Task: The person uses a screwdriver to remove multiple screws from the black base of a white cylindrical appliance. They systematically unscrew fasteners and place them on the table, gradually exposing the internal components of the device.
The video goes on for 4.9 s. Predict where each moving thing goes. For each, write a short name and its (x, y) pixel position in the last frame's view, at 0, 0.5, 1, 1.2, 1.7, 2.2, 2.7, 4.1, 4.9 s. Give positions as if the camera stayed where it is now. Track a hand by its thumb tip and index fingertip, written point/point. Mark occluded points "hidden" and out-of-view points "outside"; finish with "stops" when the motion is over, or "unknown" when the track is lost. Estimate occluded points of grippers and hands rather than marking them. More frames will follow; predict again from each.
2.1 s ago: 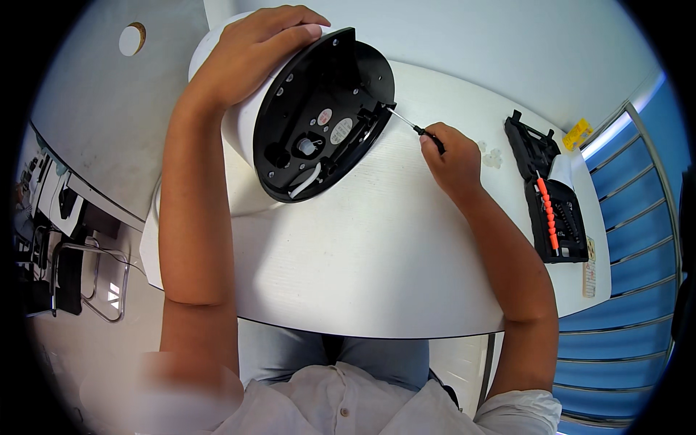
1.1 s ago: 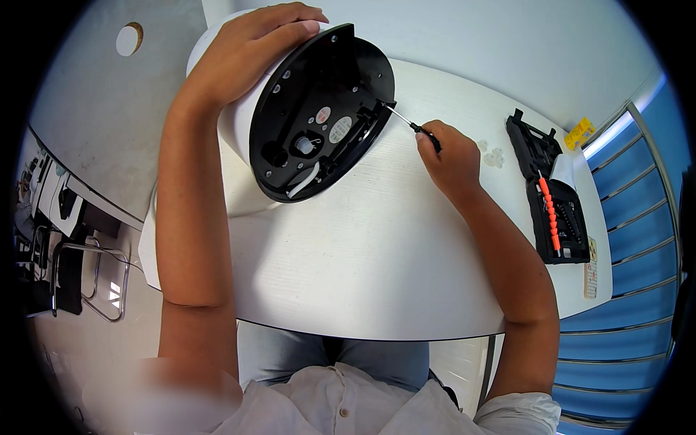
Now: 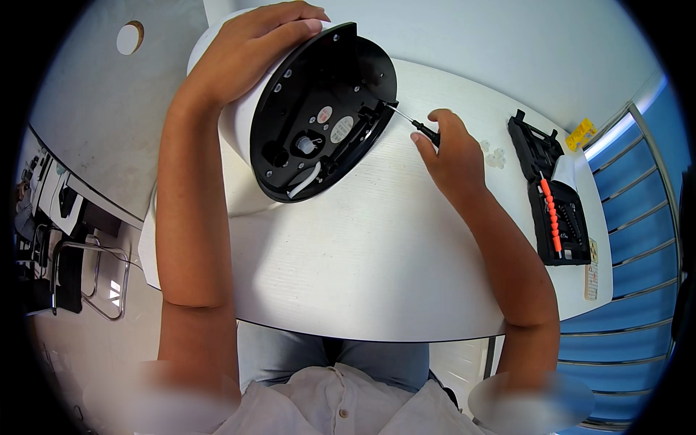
white cylindrical appliance with black base: (295, 110) (294, 110) (294, 110) (295, 111) (294, 110) (294, 110) (294, 111) (284, 115) (259, 102)
left hand: (323, 19)/(320, 21) (321, 20)/(320, 22) (320, 20)/(319, 22) (320, 19)/(319, 21) (322, 19)/(321, 21) (318, 21)/(316, 21) (309, 30)/(318, 32) (305, 34)/(295, 46) (340, 73)/(331, 56)
right hand: (419, 135)/(433, 128) (424, 133)/(430, 132) (421, 133)/(433, 128) (419, 135)/(432, 130) (422, 132)/(433, 137) (420, 139)/(431, 135) (417, 132)/(417, 141) (416, 128)/(425, 136) (430, 123)/(429, 111)

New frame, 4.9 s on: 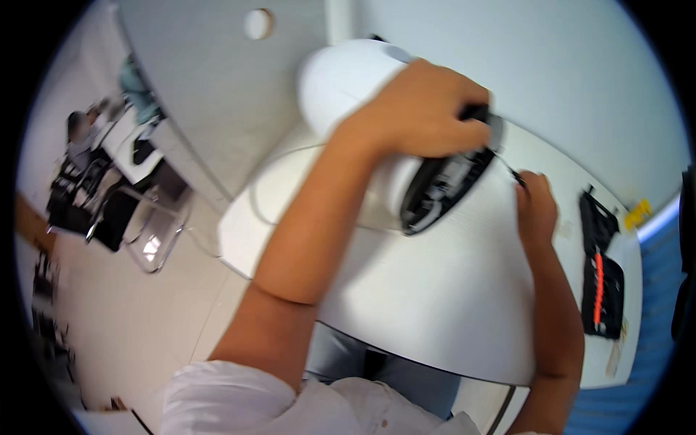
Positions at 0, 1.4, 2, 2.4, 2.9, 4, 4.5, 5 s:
white cylindrical appliance with black base: (400, 136) (433, 171) (450, 163) (447, 154) (442, 151) (438, 159) (447, 190) (445, 167)
black-handled screwdriver: (515, 175) (514, 172) (505, 170) (505, 167) (501, 173) (507, 177) (507, 195) (500, 193)
left hand: (476, 136)/(466, 115) (469, 141)/(462, 126) (487, 129)/(471, 109) (495, 118)/(480, 103) (497, 118)/(485, 104) (487, 117)/(474, 106) (507, 141)/(492, 132) (520, 122)/(500, 119)
right hand: (518, 186)/(520, 175) (524, 183)/(525, 188) (502, 179)/(512, 179) (506, 174)/(512, 182) (502, 176)/(504, 190) (511, 185)/(516, 183) (512, 205)/(516, 203) (502, 198)/(510, 203)

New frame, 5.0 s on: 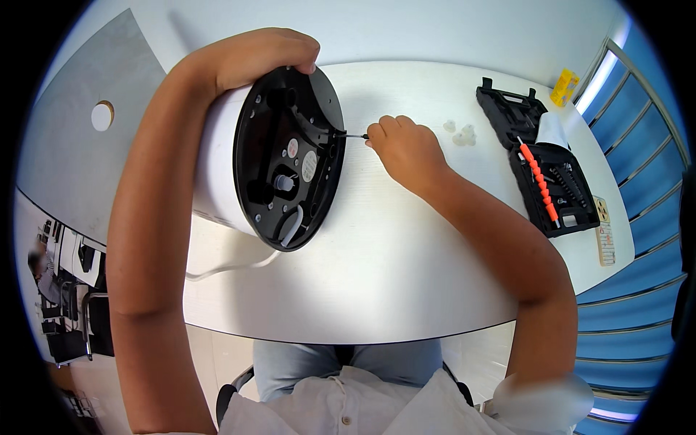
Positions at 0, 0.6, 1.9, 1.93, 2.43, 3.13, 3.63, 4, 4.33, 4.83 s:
black-handled screwdriver: (367, 136) (377, 133) (348, 226) (349, 226) (349, 225) (348, 224) (349, 224) (345, 224) (344, 221) (346, 228)
left hand: (303, 63)/(292, 73) (312, 52)/(290, 64) (319, 49)/(299, 71) (319, 49)/(298, 71) (317, 50)/(299, 72) (316, 52)/(295, 75) (316, 52)/(297, 75) (314, 53)/(297, 74) stops
right hand: (371, 141)/(383, 140) (375, 142)/(394, 151) (352, 231)/(372, 234) (352, 231)/(372, 234) (351, 232)/(369, 232) (351, 230)/(371, 234) (352, 230)/(372, 233) (351, 230)/(365, 230) (361, 224)/(362, 219) (359, 236)/(363, 229)

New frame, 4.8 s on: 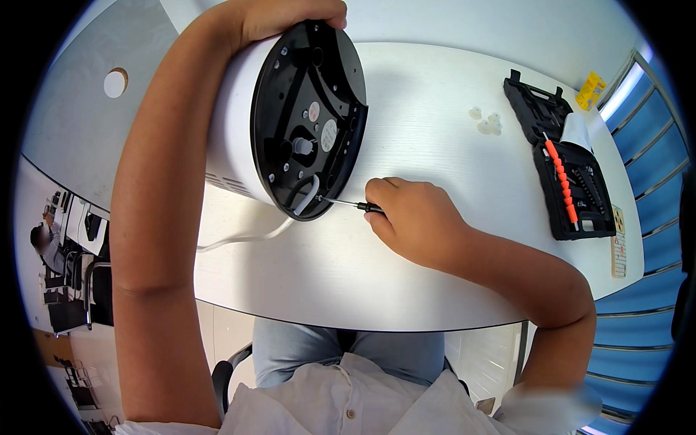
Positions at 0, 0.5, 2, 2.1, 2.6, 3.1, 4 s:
white cylindrical appliance with black base: (272, 120) (272, 120) (269, 121) (270, 123) (251, 122) stops
left hand: (339, 23)/(318, 39) (341, 22)/(321, 39) (340, 21)/(319, 42) (338, 21)/(318, 41) (345, 27)/(333, 44) (340, 30)/(327, 48) (334, 28)/(323, 45)
right hand: (375, 215)/(380, 209) (375, 211)/(382, 204) (372, 206)/(380, 203) (370, 210)/(380, 208) (370, 218)/(370, 211) (362, 217)/(369, 224) (365, 218)/(368, 211)

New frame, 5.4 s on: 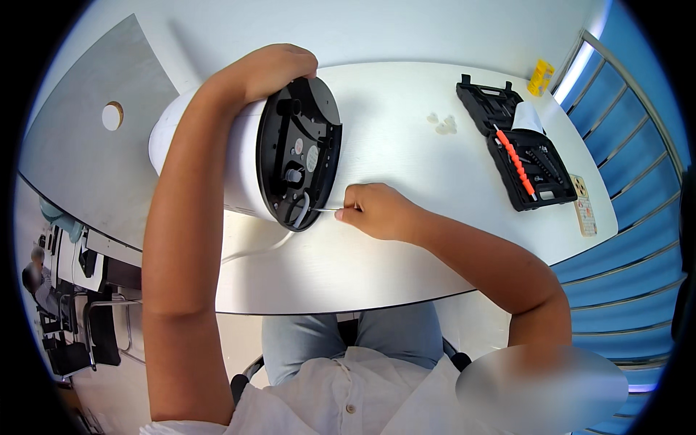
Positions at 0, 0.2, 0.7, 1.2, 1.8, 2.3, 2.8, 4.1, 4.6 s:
black-handled screwdriver: (339, 211) (346, 213) (344, 209) (340, 206) (345, 211) (342, 209) (341, 197) (340, 197) (341, 204)
left hand: (306, 69)/(289, 80) (315, 65)/(306, 79) (316, 67)/(307, 79) (313, 65)/(302, 75) (317, 62)/(305, 73) (253, 66)/(252, 63) (283, 56)/(272, 71) (289, 54)/(278, 65) (285, 58)/(274, 65)
right hand: (342, 215)/(354, 217) (350, 221)/(356, 212) (344, 216)/(360, 224) (345, 215)/(354, 209) (347, 213)/(355, 211) (350, 218)/(353, 209) (353, 203)/(359, 199) (350, 202)/(359, 199) (348, 210)/(357, 216)

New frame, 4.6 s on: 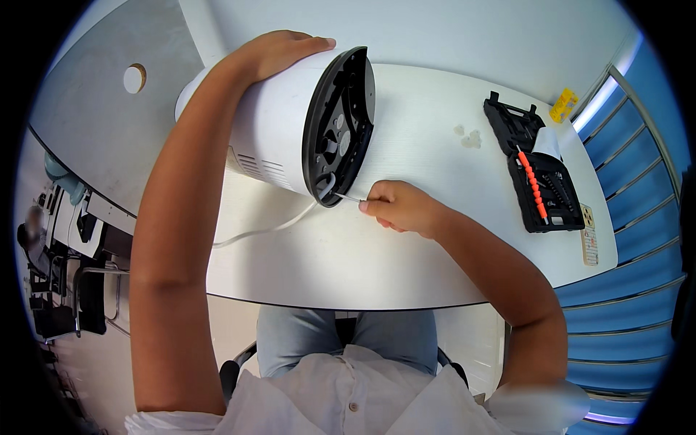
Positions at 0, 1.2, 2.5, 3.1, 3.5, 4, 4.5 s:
right hand: (368, 209)/(376, 215) (366, 206)/(377, 203) (372, 200)/(375, 192) (360, 200)/(381, 203) (359, 198)/(373, 215) (367, 196)/(380, 198) (357, 201)/(378, 204)

